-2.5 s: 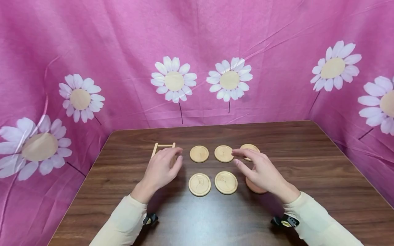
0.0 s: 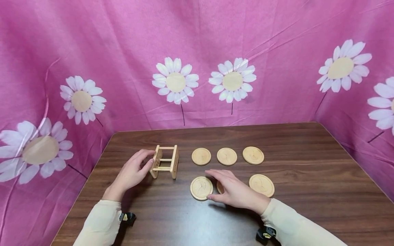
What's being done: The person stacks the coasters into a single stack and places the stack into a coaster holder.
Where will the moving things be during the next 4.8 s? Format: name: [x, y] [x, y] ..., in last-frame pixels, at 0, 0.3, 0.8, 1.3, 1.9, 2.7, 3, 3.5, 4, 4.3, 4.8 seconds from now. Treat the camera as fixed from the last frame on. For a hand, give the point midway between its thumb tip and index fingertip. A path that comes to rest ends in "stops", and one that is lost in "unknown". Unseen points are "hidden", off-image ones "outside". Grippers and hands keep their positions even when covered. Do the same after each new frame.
round wooden coaster: [201, 188] [201, 188] [201, 188] [201, 188] [202, 188] [211, 185] [217, 184] [223, 185] [228, 185] stops
right hand: [210, 186] [209, 188] [207, 190] [206, 189] [207, 189] [218, 187] [223, 186] [230, 186] [235, 187] stops

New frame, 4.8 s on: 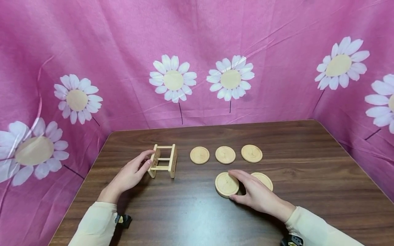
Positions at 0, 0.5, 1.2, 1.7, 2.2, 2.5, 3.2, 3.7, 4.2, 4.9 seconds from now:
right hand: [233, 186] [234, 186] [233, 183] [233, 175] [230, 171] [227, 169] [224, 166] [220, 164] [216, 164] [213, 160]

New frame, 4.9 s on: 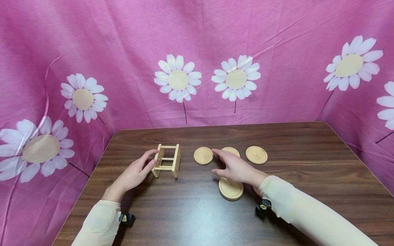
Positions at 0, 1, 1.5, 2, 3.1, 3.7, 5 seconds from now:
round wooden coaster: [203, 156] [203, 156] [203, 156] [203, 156] [204, 155] [204, 156] [216, 163]
right hand: [217, 161] [213, 155] [211, 156] [209, 155] [208, 154] [210, 155] [222, 163]

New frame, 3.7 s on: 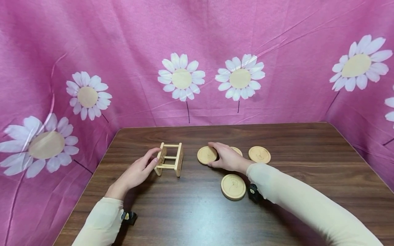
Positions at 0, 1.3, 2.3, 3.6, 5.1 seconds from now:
round wooden coaster: [207, 155] [219, 163] [227, 177] [233, 185] [233, 185]
right hand: [212, 154] [225, 163] [234, 178] [239, 187] [245, 162]

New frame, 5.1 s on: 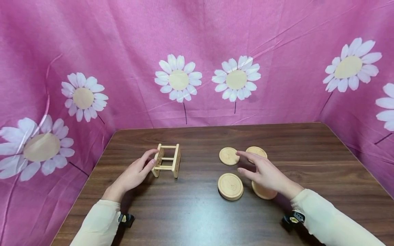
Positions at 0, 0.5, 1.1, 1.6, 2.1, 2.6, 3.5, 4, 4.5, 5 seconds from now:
round wooden coaster: [229, 156] [229, 156] [229, 156] [229, 156] [229, 155] [229, 155] [234, 157] [234, 161] [234, 168] [233, 174]
right hand: [242, 162] [240, 157] [237, 154] [234, 152] [233, 154] [234, 155] [240, 157] [239, 162] [239, 169] [239, 174]

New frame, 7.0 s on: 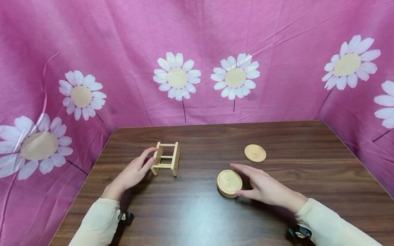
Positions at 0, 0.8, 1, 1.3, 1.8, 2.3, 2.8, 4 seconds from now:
right hand: [237, 181] [260, 179] [265, 179] [267, 181] [269, 185] [270, 185] [270, 185] [264, 182]

